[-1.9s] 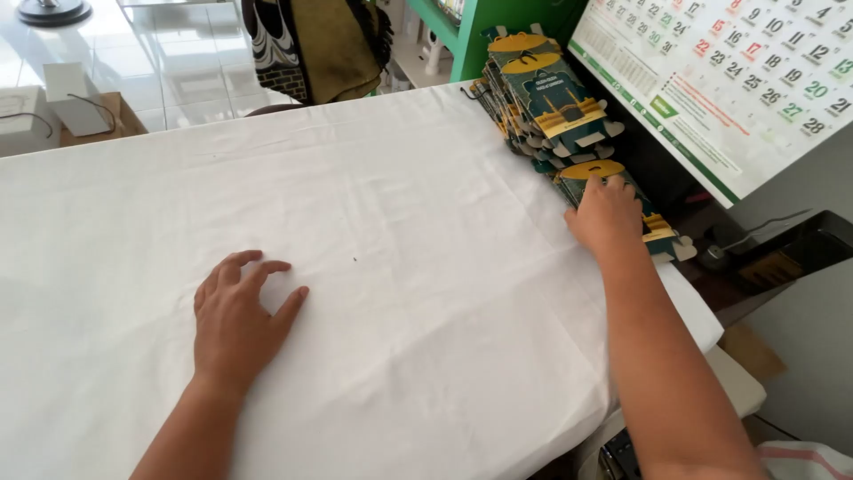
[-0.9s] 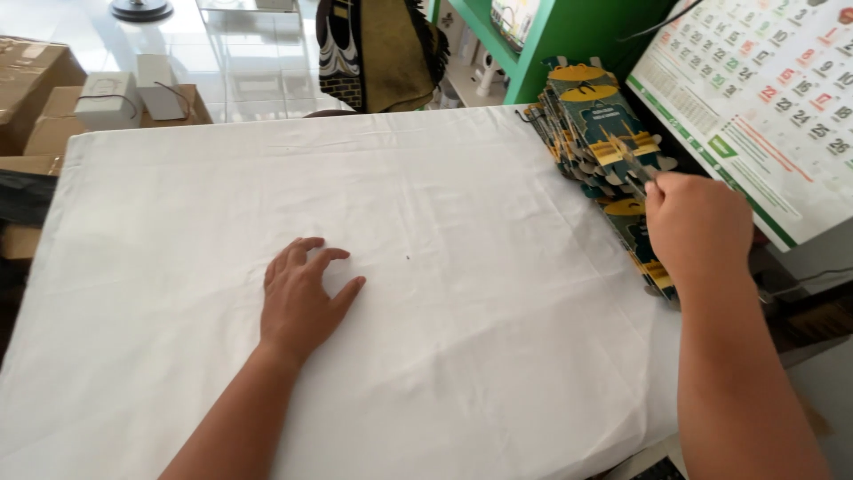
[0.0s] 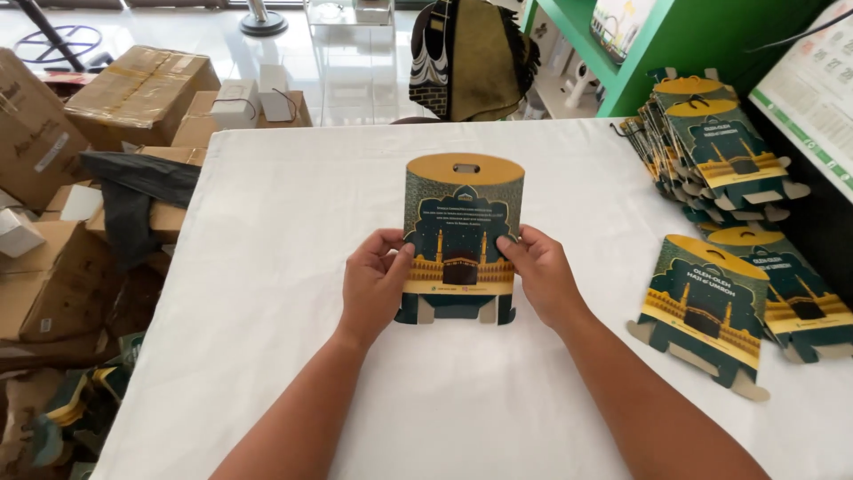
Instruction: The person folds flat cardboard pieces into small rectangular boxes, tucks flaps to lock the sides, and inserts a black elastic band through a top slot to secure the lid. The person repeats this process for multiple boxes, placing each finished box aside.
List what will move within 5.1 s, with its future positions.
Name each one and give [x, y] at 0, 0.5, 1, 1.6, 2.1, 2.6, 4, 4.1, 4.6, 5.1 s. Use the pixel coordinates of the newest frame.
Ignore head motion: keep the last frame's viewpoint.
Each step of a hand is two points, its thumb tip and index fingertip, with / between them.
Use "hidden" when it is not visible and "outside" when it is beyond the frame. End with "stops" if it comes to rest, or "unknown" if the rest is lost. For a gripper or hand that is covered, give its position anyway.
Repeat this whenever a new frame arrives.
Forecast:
green and gold cardboard gift box with black cord: [461, 237] [449, 246] [469, 286] [451, 243] [454, 255] [449, 263] [472, 279] stops
left hand: [416, 247]/[419, 238] [396, 254]/[377, 212] [383, 309]/[431, 263] [405, 251]/[423, 244] [460, 296]/[399, 218] [470, 303]/[396, 215] [445, 291]/[458, 281] [447, 290]/[449, 274] [456, 293]/[456, 292] [432, 284]/[429, 279]
right hand: [491, 235]/[481, 240] [509, 246]/[513, 193] [503, 257]/[490, 262] [492, 257]/[477, 232] [472, 292]/[483, 222] [463, 312]/[475, 233] [489, 287]/[477, 274] [490, 285]/[481, 270] [485, 286]/[470, 283] [509, 293]/[514, 280]

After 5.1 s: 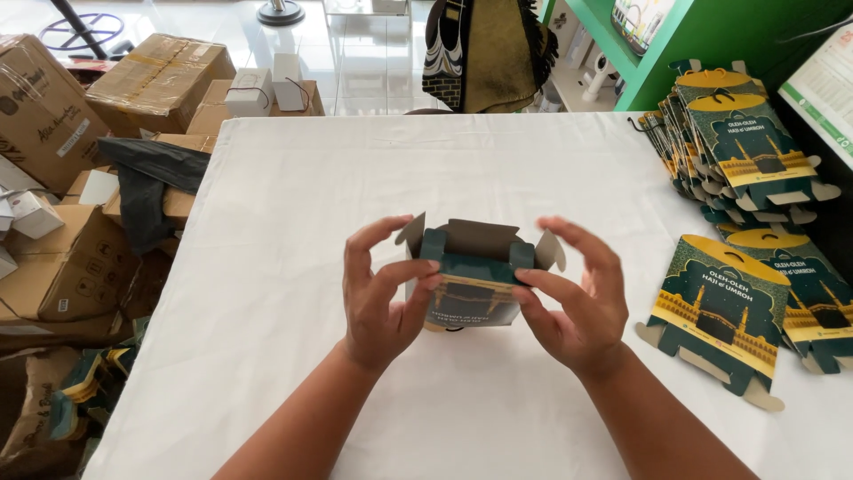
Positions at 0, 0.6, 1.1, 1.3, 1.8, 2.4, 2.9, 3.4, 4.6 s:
green and gold cardboard gift box with black cord: [476, 273] [491, 260] [485, 275] [484, 276] [482, 275] [475, 271] [459, 265] [457, 269] [482, 296]
left hand: [434, 276]/[432, 271] [503, 334]/[496, 291] [470, 310]/[476, 288] [473, 314]/[472, 289] [469, 312]/[476, 307] [468, 312]/[478, 302] [475, 306]/[492, 302] [398, 266]/[382, 211] [500, 346]/[472, 255]
right hand: [514, 288]/[519, 275] [511, 314]/[517, 286] [505, 305]/[500, 288] [505, 307]/[498, 290] [496, 307]/[484, 303] [501, 305]/[503, 297] [508, 289]/[508, 273] [506, 276]/[507, 232] [513, 355]/[529, 332]

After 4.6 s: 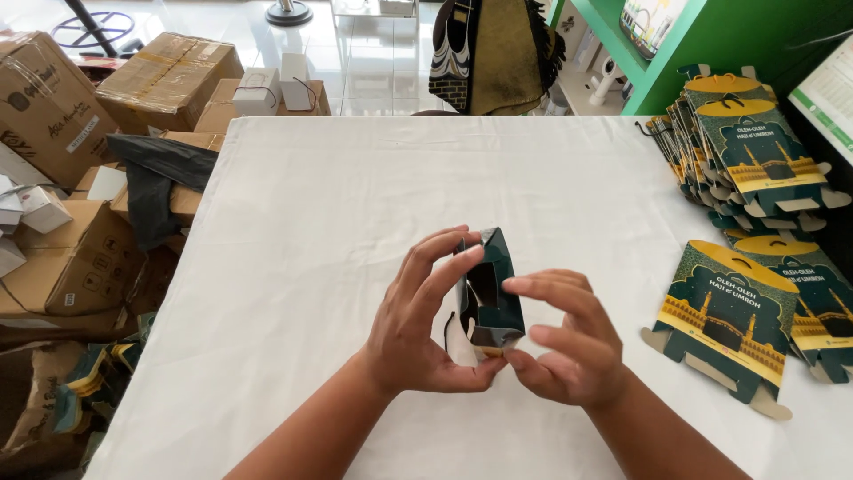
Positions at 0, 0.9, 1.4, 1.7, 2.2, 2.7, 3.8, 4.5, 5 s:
green and gold cardboard gift box with black cord: [486, 296] [486, 283] [500, 274] [505, 254] [506, 270] [511, 274] [508, 276] [474, 257] [472, 269]
left hand: [504, 347]/[478, 255] [481, 326]/[479, 321] [513, 338]/[480, 289] [491, 301]/[471, 267] [470, 291]/[473, 283] [486, 294]/[479, 277] [496, 313]/[489, 284] [437, 276]/[460, 251] [481, 295]/[479, 284]
right hand: [517, 356]/[533, 333] [508, 323]/[494, 315] [503, 314]/[507, 305] [490, 324]/[489, 293] [503, 283]/[506, 269] [513, 269]/[511, 279] [510, 284]/[517, 298] [524, 266]/[522, 235] [499, 291]/[499, 263]

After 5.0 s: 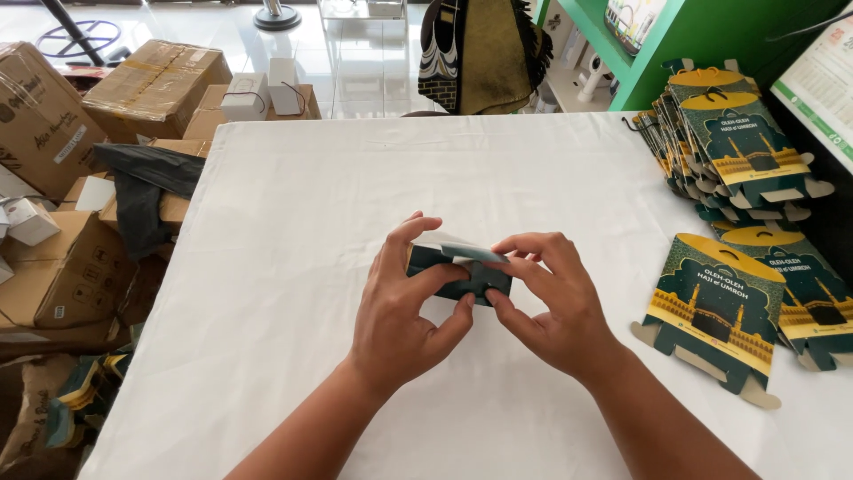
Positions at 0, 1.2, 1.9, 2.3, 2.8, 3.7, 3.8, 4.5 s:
green and gold cardboard gift box with black cord: [460, 271] [461, 266] [453, 271] [466, 246] [466, 248] [462, 271] [471, 279] [473, 295]
left hand: [469, 296]/[467, 285] [472, 299]/[472, 290] [462, 290]/[460, 282] [433, 268]/[426, 243] [421, 257]/[423, 223] [473, 298]/[427, 210] [470, 295]/[441, 219] [462, 316]/[467, 244]
right hand: [487, 291]/[486, 263] [487, 285]/[490, 274] [480, 301]/[488, 276] [505, 265]/[507, 244] [509, 263]/[514, 236] [468, 330]/[484, 278] [457, 339]/[479, 285] [489, 316]/[496, 254]

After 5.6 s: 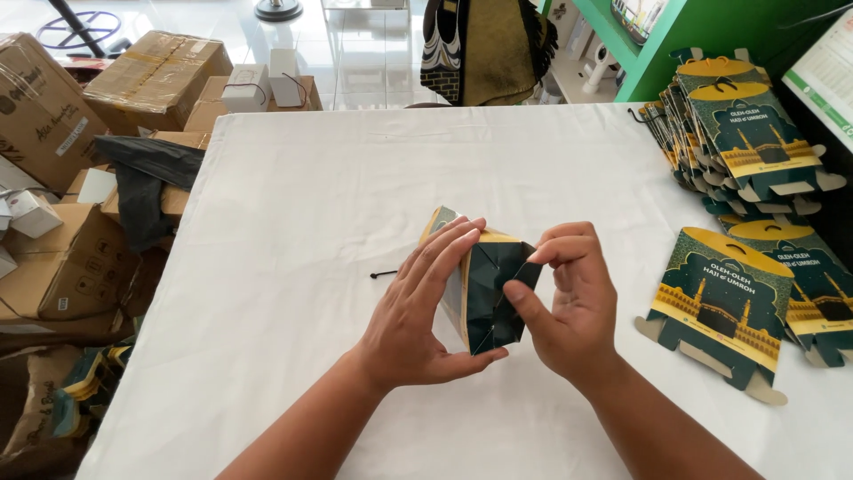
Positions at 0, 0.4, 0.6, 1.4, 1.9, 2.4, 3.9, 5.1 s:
green and gold cardboard gift box with black cord: [482, 283] [481, 283] [481, 282] [479, 241] [478, 247] [467, 266] [485, 244] [465, 257]
left hand: [510, 351]/[476, 236] [512, 354]/[470, 232] [512, 353]/[468, 233] [446, 264]/[426, 205] [443, 267]/[426, 225] [470, 304]/[445, 252] [467, 278]/[426, 220] [469, 294]/[436, 245]
right hand: [515, 281]/[537, 261] [505, 282]/[515, 261] [514, 278]/[508, 262] [511, 275]/[560, 186] [516, 269]/[554, 196] [500, 293]/[494, 269] [514, 246]/[538, 207] [554, 194]/[544, 196]

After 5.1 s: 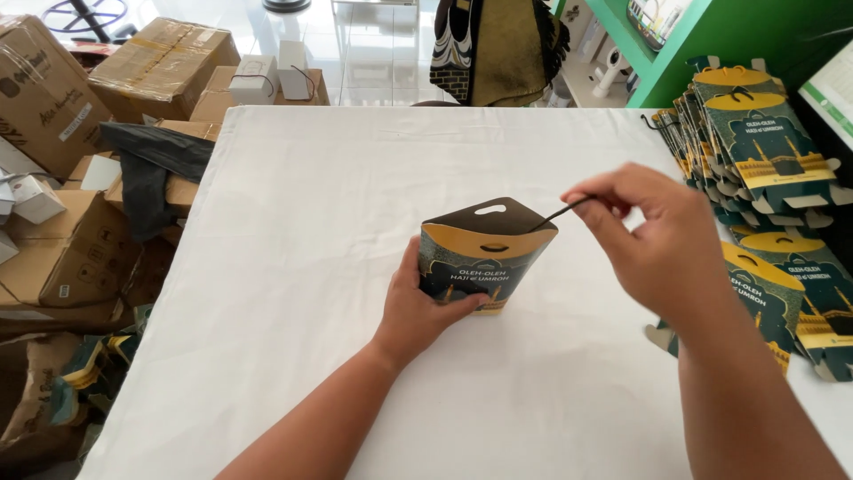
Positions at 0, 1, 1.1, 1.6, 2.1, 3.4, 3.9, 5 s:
green and gold cardboard gift box with black cord: [480, 260] [473, 269] [476, 270] [476, 270] [478, 267] [466, 238] [479, 270] [476, 278]
left hand: [484, 297]/[450, 247] [464, 275]/[456, 237] [455, 273]/[454, 239] [448, 269]/[449, 254] [449, 270]/[442, 259] [482, 293]/[450, 217] [467, 280]/[472, 247] [446, 262]/[463, 261]
right hand: [576, 201]/[566, 202] [506, 265]/[500, 237] [509, 263]/[508, 232] [508, 267]/[496, 240] [504, 271]/[492, 257] [462, 357]/[478, 246] [518, 266]/[499, 229] [538, 255]/[489, 244]

